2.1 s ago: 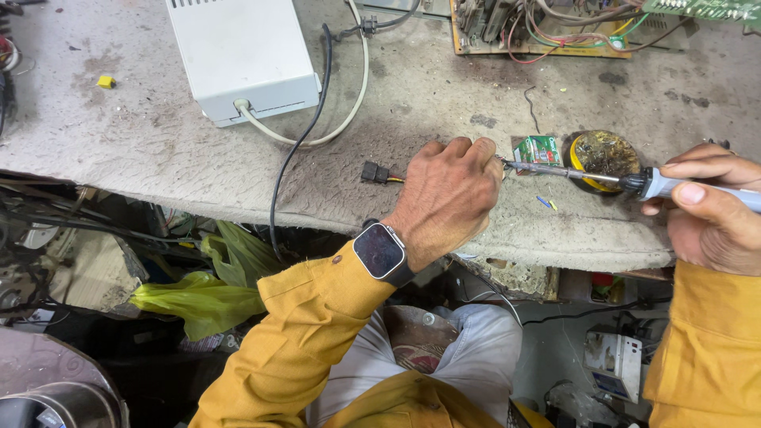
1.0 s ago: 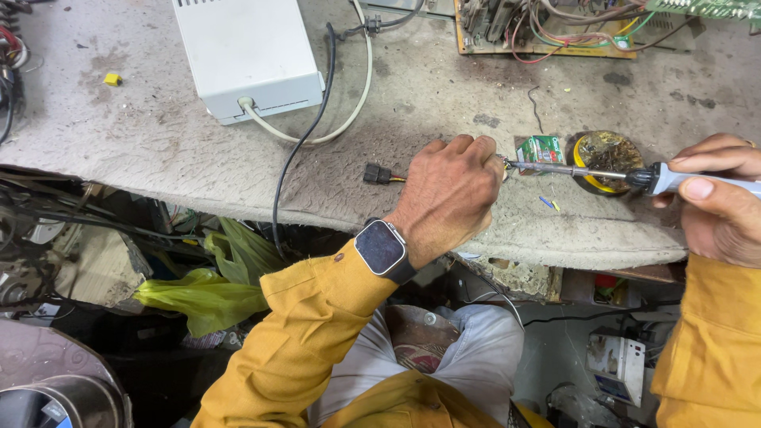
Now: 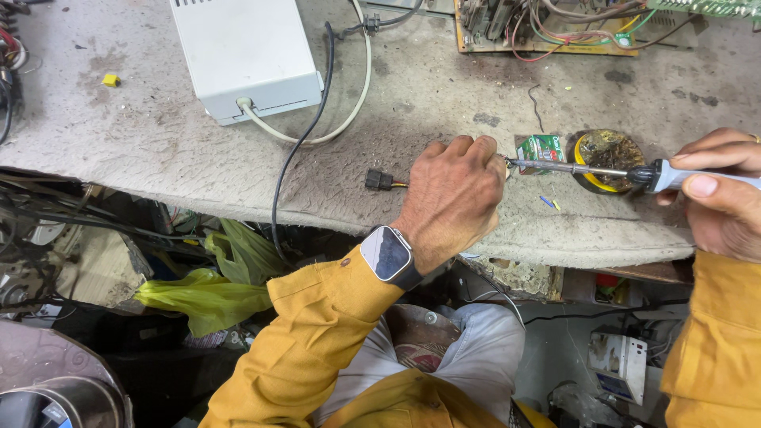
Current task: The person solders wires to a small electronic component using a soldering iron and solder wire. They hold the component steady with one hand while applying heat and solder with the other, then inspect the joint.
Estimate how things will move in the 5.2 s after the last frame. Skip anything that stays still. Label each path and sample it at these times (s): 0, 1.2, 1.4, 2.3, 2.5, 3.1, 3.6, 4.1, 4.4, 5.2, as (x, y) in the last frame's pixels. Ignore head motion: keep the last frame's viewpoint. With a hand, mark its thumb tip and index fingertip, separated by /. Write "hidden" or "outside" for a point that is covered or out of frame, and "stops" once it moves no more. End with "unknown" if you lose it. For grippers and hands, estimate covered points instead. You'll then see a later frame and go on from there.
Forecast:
soldering iron with light blue handle: (654, 175) (654, 152) (655, 151) (651, 156) (651, 156) (656, 163) (651, 176) (652, 177) (652, 177) (659, 148)
black plug connector with short wires: (382, 181) (379, 183) (380, 183) (382, 205) (383, 205) (384, 207) (383, 209) stops
left hand: (483, 192)/(486, 177) (490, 190)/(486, 179) (490, 188)/(487, 179) (495, 187)/(488, 180) (494, 188)/(488, 180) (494, 186)/(487, 180) (494, 187)/(487, 180) (497, 182)/(487, 178) stops
right hand: (697, 184)/(689, 181) (701, 136)/(676, 141) (702, 136)/(675, 140) (701, 140)/(671, 143) (701, 144)/(675, 149) (699, 154)/(685, 155) (684, 185)/(682, 174) (682, 189)/(682, 177) (681, 190)/(686, 179) (710, 138)/(696, 139)

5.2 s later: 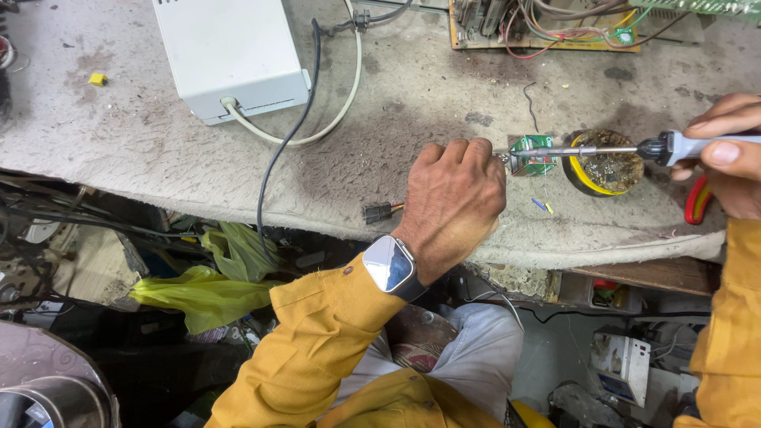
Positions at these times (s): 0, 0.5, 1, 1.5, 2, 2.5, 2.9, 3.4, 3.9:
soldering iron with light blue handle: (662, 147) (651, 147) (683, 200) (612, 189) (566, 163) (564, 163) (561, 151) (567, 120) (565, 125)
black plug connector with short wires: (380, 212) (369, 186) (372, 132) (374, 138) (378, 142) (376, 143) (367, 145) (370, 143) (345, 165)
small dark electronic component: (503, 158) (496, 162) (491, 168) (491, 168) (492, 185) (491, 189) (481, 195) (497, 176) (488, 174)
left hand: (491, 181)/(484, 176) (469, 181)/(476, 171) (487, 169)/(465, 162) (485, 136)/(478, 138) (488, 164)/(486, 160) (484, 176)/(484, 168) (471, 191)/(469, 178) (480, 180)/(485, 169) (455, 179)/(456, 160)
right hand: (715, 137)/(701, 138) (706, 143)/(686, 141) (729, 221)/(717, 217) (597, 242)/(615, 203) (513, 208)/(565, 170) (510, 211)/(564, 174) (499, 206)/(555, 168) (515, 183)/(573, 128) (506, 188)/(570, 135)

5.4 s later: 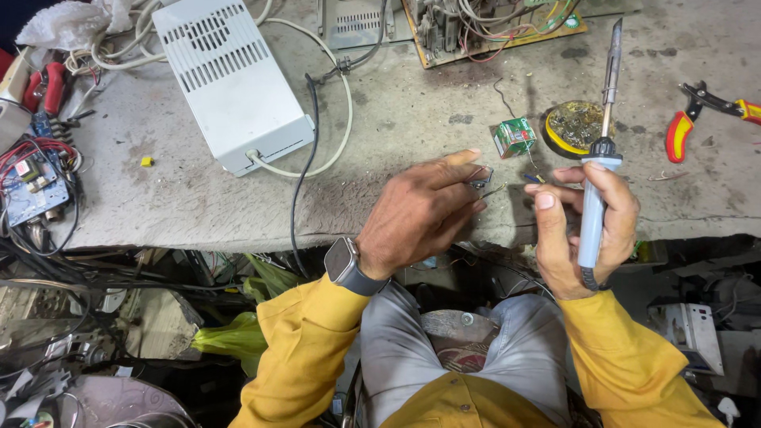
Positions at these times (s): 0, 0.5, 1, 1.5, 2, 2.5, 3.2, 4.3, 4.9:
soldering iron with light blue handle: (602, 157) (653, 188) (692, 263) (683, 274) (601, 270) (587, 262) (591, 259) (613, 237) (617, 234)
small dark electronic component: (479, 180) (485, 172) (490, 170) (491, 169) (491, 169) (490, 170) (492, 169) (497, 167) (499, 168)
left hand: (478, 211)/(475, 194) (474, 198)/(470, 194) (469, 198)/(463, 194) (468, 201)/(460, 199) (466, 198)/(451, 202) (464, 197)/(449, 202) (467, 197)/(454, 200) stops
right hand: (544, 199)/(594, 175) (588, 227)/(646, 210) (714, 317)/(700, 283) (707, 323)/(706, 291) (617, 293)/(627, 271) (596, 284)/(605, 258) (597, 280)/(605, 256) (626, 261)/(630, 238) (633, 262)/(631, 230)

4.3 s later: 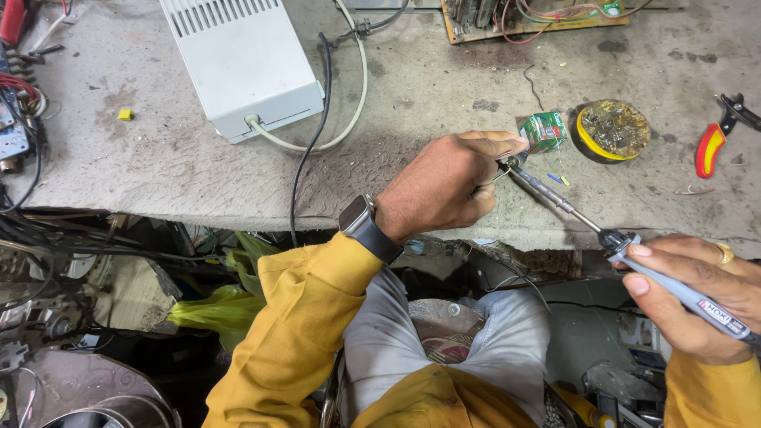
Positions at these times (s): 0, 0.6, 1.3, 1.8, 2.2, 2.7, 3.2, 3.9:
soldering iron with light blue handle: (620, 245) (624, 242) (629, 240) (621, 243) (624, 243) (621, 246) (612, 251) (638, 252)
left hand: (480, 190)/(461, 186) (481, 191)/(464, 186) (482, 193)/(460, 190) (481, 198)/(464, 194) (481, 195)/(462, 192) (482, 193)/(463, 191) (481, 195)/(460, 192) (495, 201)/(483, 198)
right hand: (629, 271)/(637, 248) (636, 273)/(640, 241) (654, 272)/(653, 237) (644, 267)/(645, 235) (644, 270)/(646, 239) (638, 276)/(642, 246) (627, 285)/(635, 255) (648, 281)/(660, 246)

